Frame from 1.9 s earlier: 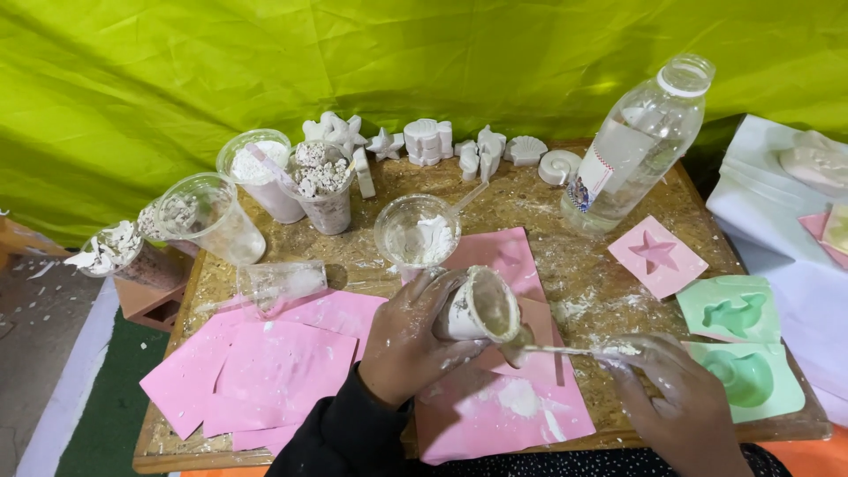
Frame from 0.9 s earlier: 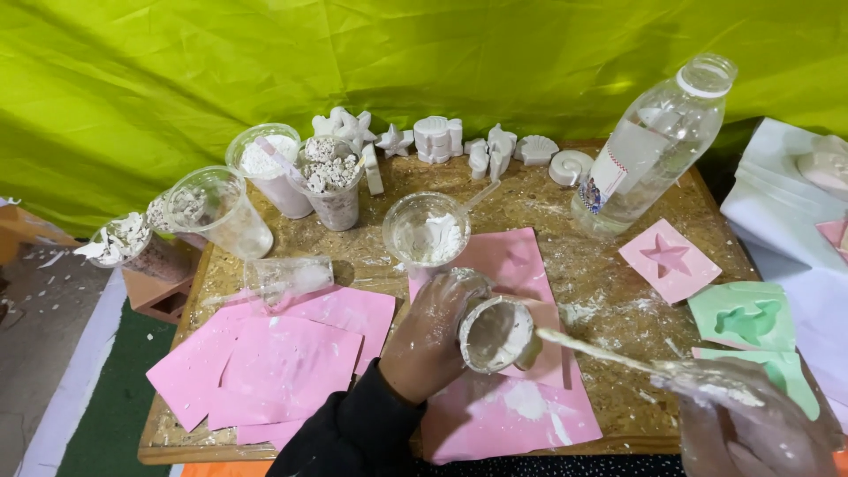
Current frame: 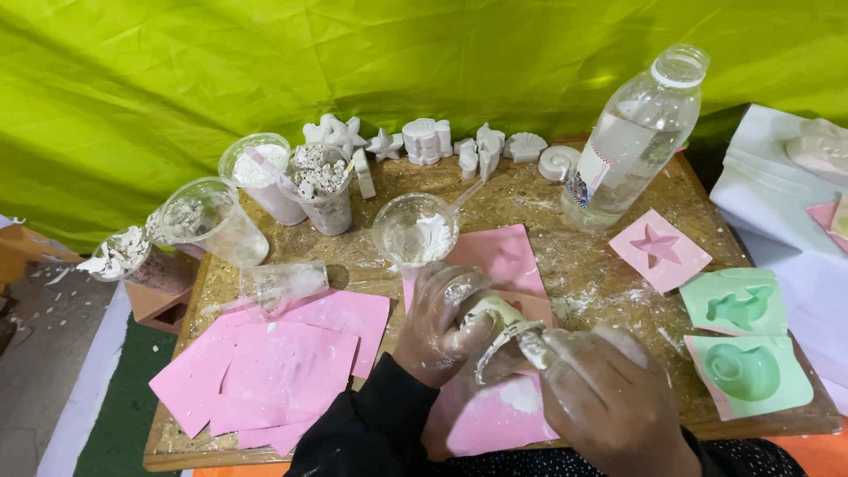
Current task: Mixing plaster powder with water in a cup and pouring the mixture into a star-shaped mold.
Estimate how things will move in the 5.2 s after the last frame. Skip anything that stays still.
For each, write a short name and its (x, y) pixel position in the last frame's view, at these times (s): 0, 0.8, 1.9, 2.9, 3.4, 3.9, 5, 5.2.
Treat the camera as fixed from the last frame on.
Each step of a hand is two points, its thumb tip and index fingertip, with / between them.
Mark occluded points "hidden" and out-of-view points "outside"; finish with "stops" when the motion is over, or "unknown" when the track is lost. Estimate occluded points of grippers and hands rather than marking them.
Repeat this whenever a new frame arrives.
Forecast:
plaster-coated plastic mixing cup: (498, 334) (502, 332) (508, 317) (517, 321) (511, 319) stops
plaster-coated stirring stick: (530, 344) (543, 343) (554, 349) (560, 326) (564, 335) (567, 322) (557, 305) (560, 307)
left hand: (481, 305)/(485, 319) (494, 307)/(492, 317) (481, 300)/(490, 292) (503, 317)/(499, 290) (496, 292)/(506, 284) (497, 288)/(506, 287) (477, 293)/(504, 279) (472, 291)/(502, 278)
right hand: (535, 371)/(541, 360) (549, 344)/(553, 347) (547, 366)/(543, 351) (545, 342)/(541, 330) (590, 346)/(591, 337) (582, 348)/(584, 320) (595, 328)/(572, 304) (598, 321)/(589, 299)

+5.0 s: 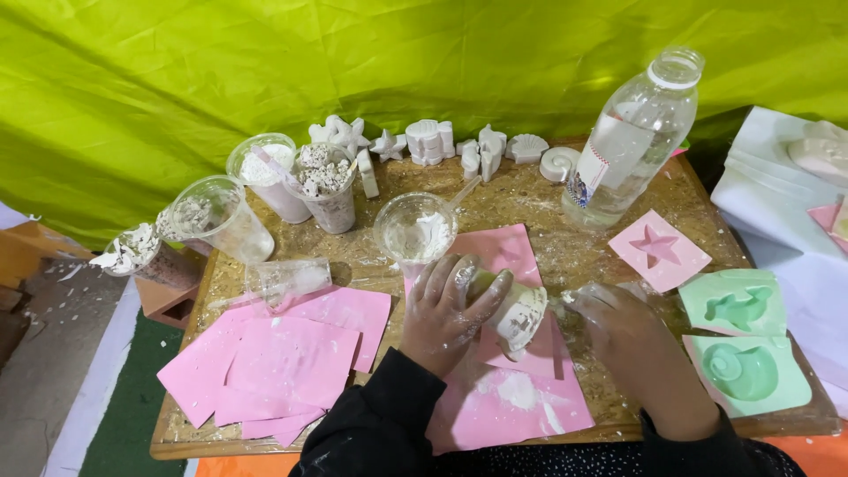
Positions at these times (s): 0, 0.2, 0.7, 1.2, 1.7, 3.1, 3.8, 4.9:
plaster-coated plastic mixing cup: (513, 310) (512, 310) (508, 302) (484, 291) (483, 292) (479, 305) (482, 327) (496, 334)
plaster-coated stirring stick: (559, 302) (562, 304) (573, 313) (562, 322) (549, 329) (561, 336) (612, 335) (527, 358)
left hand: (480, 289)/(506, 274) (474, 287)/(503, 273) (479, 279)/(503, 267) (485, 306)/(465, 254) (494, 318)/(458, 259) (484, 342)/(475, 279) (493, 304)/(516, 295) (495, 315)/(489, 277)
right hand: (596, 326)/(574, 302) (599, 319)/(591, 297) (621, 323)/(615, 317) (602, 330)/(613, 340) (570, 341)/(568, 324) (582, 347)/(585, 351) (675, 350)/(675, 351) (537, 372)/(540, 367)

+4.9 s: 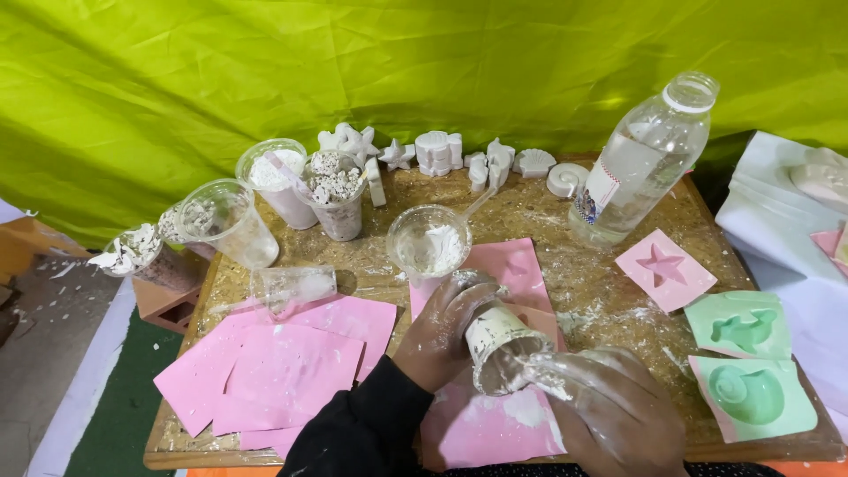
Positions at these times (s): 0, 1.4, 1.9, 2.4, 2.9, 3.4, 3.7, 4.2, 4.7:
plaster-coated plastic mixing cup: (502, 347) (456, 300) (471, 305) (493, 267) (486, 265) (487, 262) (484, 262) (489, 260) (482, 258)
plaster-coated stirring stick: (537, 372) (485, 308) (495, 326) (532, 277) (525, 273) (524, 272) (525, 269) (530, 269) (539, 260)
clear cup with some plaster powder and a spoon: (429, 248) (446, 220) (515, 201) stops
left hand: (501, 327)/(496, 289) (461, 356)/(433, 268) (433, 245)/(460, 254) (453, 213)/(466, 215) (431, 221)/(445, 215) (441, 210)/(444, 205) (437, 208)/(438, 202) (446, 211)/(445, 207) (436, 217)/(434, 207)
right hand: (546, 387)/(550, 382) (474, 197)/(471, 202) (557, 187)/(565, 215) (541, 308)/(535, 292) (539, 300)/(547, 283) (546, 288)/(534, 279) (525, 293)/(537, 275) (546, 282)/(543, 280) (528, 282)/(561, 272)

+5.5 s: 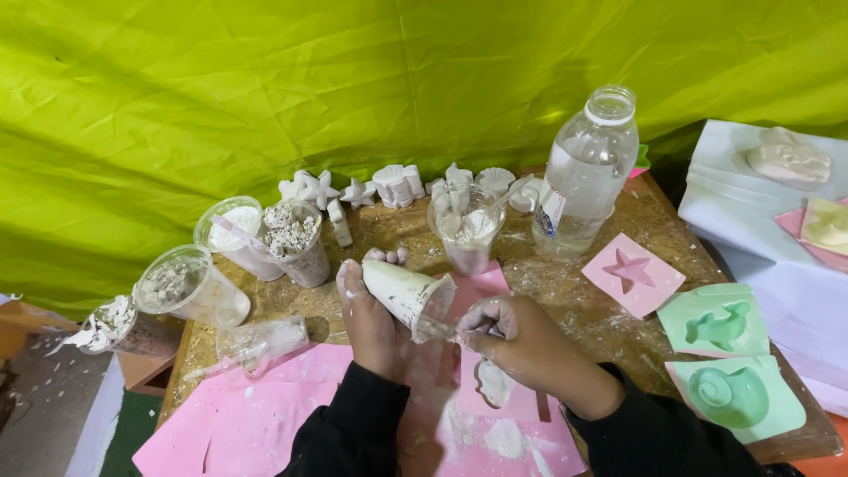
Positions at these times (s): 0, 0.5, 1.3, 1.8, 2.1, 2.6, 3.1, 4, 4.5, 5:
plaster-coated plastic mixing cup: (411, 297) (407, 287) (427, 289) (435, 288) (431, 291) (434, 322) (450, 332) (461, 337) (470, 339) (449, 317)
plaster-coated stirring stick: (444, 331) (464, 324) (521, 337) (515, 345) (497, 339) (495, 346) (501, 344) (513, 336) (524, 350) (541, 373)
left hand: (354, 257)/(377, 263) (352, 268)/(377, 258) (377, 270)/(389, 256) (390, 275)/(377, 267) (389, 280)/(369, 271) (390, 306)/(378, 314) (408, 308)/(395, 307) (422, 305)/(401, 311) (436, 302)/(421, 307) (403, 292)/(394, 301)
right hand: (464, 339)/(457, 339) (514, 320)/(498, 317) (558, 308)/(552, 309) (544, 318)/(534, 321) (505, 316)/(513, 310) (510, 322)/(519, 324) (505, 328)/(515, 329) (530, 314)/(543, 319) (543, 338)/(554, 339) (585, 391)/(583, 383)

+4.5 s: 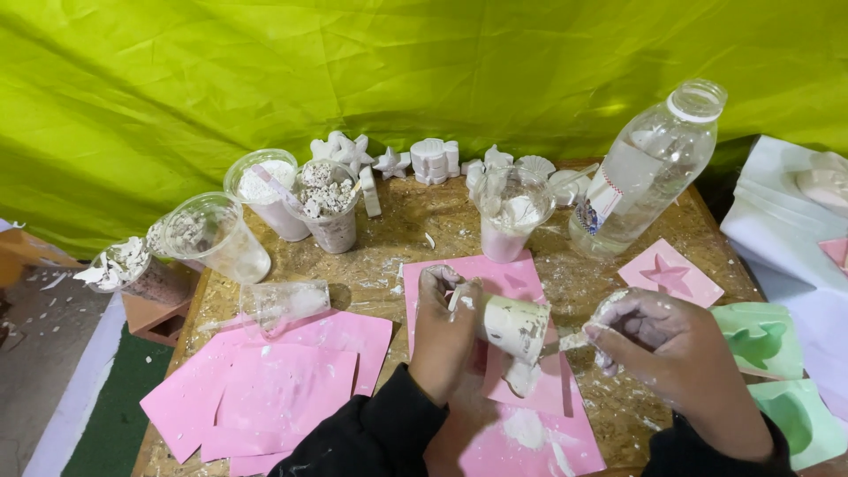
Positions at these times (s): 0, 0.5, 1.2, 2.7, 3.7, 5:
plaster-coated plastic mixing cup: (507, 325) (488, 300) (463, 256) (445, 264) (475, 316) (471, 287)
plaster-coated stirring stick: (567, 343) (579, 368) (579, 365) (576, 359) (601, 363) (496, 296)
left hand: (476, 283)/(459, 287) (443, 269)/(432, 277) (424, 249)/(452, 246) (476, 306)/(468, 272) (466, 359)/(498, 274) (479, 363)/(446, 380)
right hand: (590, 333)/(601, 336) (626, 391)/(624, 383) (636, 380)/(628, 374) (624, 378)/(614, 369) (488, 254)/(495, 243) (553, 362)/(561, 335)

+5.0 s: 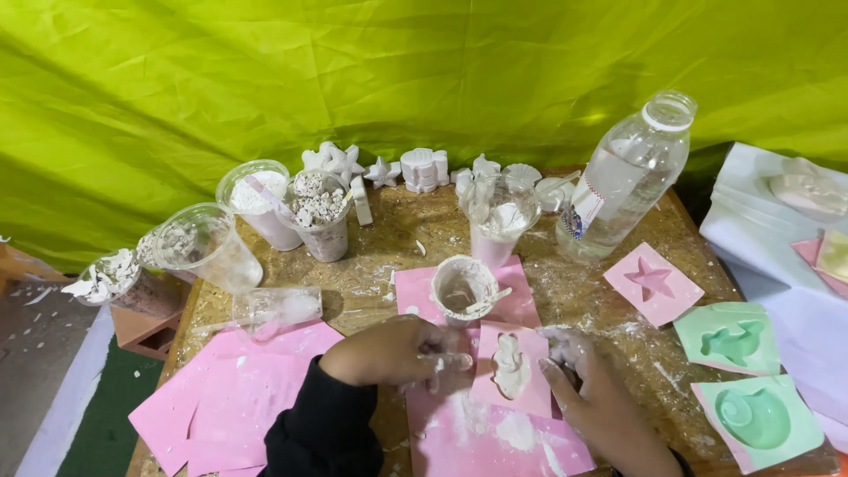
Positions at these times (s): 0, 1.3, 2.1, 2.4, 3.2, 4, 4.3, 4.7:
pink silicone mold with an oblong scalloped cavity: (511, 367) (518, 366) (517, 362) (521, 367) (521, 366) (525, 367) (522, 366) (532, 364)
left hand: (470, 365)/(438, 383) (490, 385)/(470, 393) (486, 377)/(473, 392) (481, 381)/(474, 393) (485, 380)/(473, 396) (488, 382)/(481, 396) (487, 376)/(475, 395) (487, 373)/(482, 390)
right hand: (541, 362)/(549, 336) (549, 358)/(560, 352) (552, 355)/(559, 349) (554, 357)/(566, 343) (555, 360)/(570, 347) (555, 362)/(584, 336) (556, 365)/(564, 350) (567, 360)/(584, 342)

